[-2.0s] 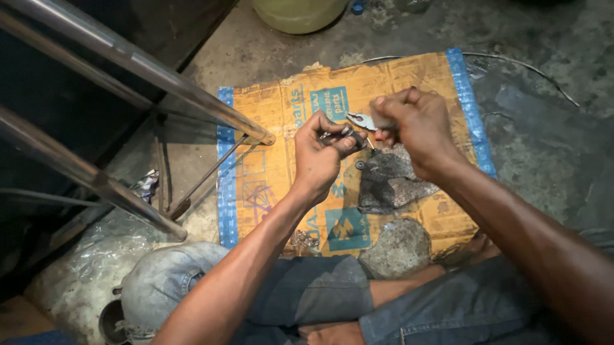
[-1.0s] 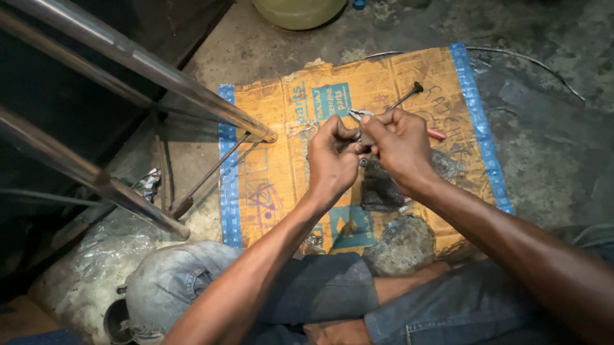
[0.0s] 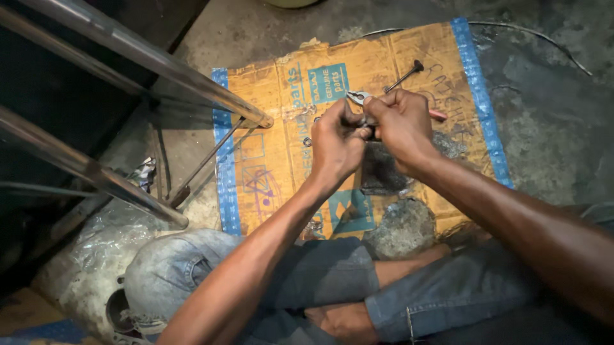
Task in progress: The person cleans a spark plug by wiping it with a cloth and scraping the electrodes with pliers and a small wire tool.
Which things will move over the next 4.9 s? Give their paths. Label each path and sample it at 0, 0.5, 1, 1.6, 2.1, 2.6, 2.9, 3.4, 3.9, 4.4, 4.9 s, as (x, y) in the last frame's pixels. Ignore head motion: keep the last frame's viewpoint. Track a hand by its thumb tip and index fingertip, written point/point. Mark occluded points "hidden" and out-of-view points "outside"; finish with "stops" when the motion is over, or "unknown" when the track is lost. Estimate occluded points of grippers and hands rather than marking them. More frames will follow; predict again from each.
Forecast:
small metal spark plug: (366, 124) (363, 121) (363, 123) (364, 125) (364, 125) (360, 125) (356, 132) (359, 127) (360, 121) stops
small gray piece of emery cloth: (370, 116) (371, 115) (372, 119) (370, 118) (371, 122) (376, 102) (379, 100) (383, 97) (387, 94) (373, 103) (370, 105)
left hand: (359, 129)/(349, 126) (361, 125)/(350, 123) (361, 127)/(351, 123) (361, 132)/(351, 126) (363, 133)/(351, 127) (354, 125)/(344, 115) (359, 129)/(349, 122) (357, 123)/(347, 117) (354, 121)/(350, 113) (350, 121)/(352, 102) (350, 121)/(353, 105)
right hand: (365, 100)/(371, 110) (369, 99)/(376, 114) (371, 101)/(376, 114) (368, 105)/(375, 113) (372, 104)/(378, 113) (373, 96)/(370, 89) (374, 119)/(354, 115) (376, 99)/(354, 107) (389, 85)/(382, 82) (381, 98)/(374, 92) (373, 103)/(366, 97)

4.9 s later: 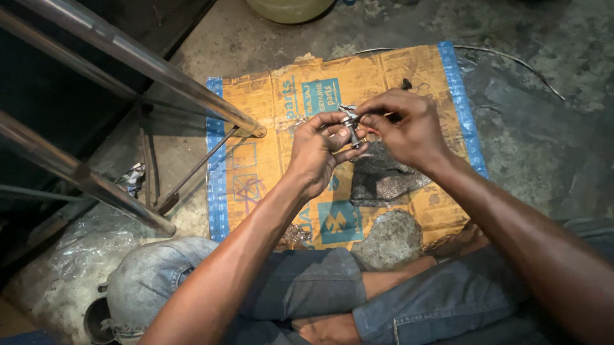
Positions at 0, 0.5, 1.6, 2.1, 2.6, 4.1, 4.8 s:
small metal spark plug: (352, 131) (345, 143) (345, 145) (346, 128) (344, 129) (328, 125) (324, 123)
small gray piece of emery cloth: (362, 119) hidden hidden (374, 107) (371, 106) (340, 133) (334, 131)
left hand: (343, 133)/(346, 118) (349, 137)/(347, 125) (347, 140)/(341, 130) (337, 128)/(337, 117) (328, 117)/(339, 110) (317, 121)/(325, 112) (318, 116)/(326, 107)
right hand: (365, 117)/(359, 111) (367, 119)/(345, 119) (372, 121)/(349, 123) (384, 102)/(377, 97) (371, 111)/(367, 94) (350, 151)/(341, 144) (344, 146)/(338, 137)

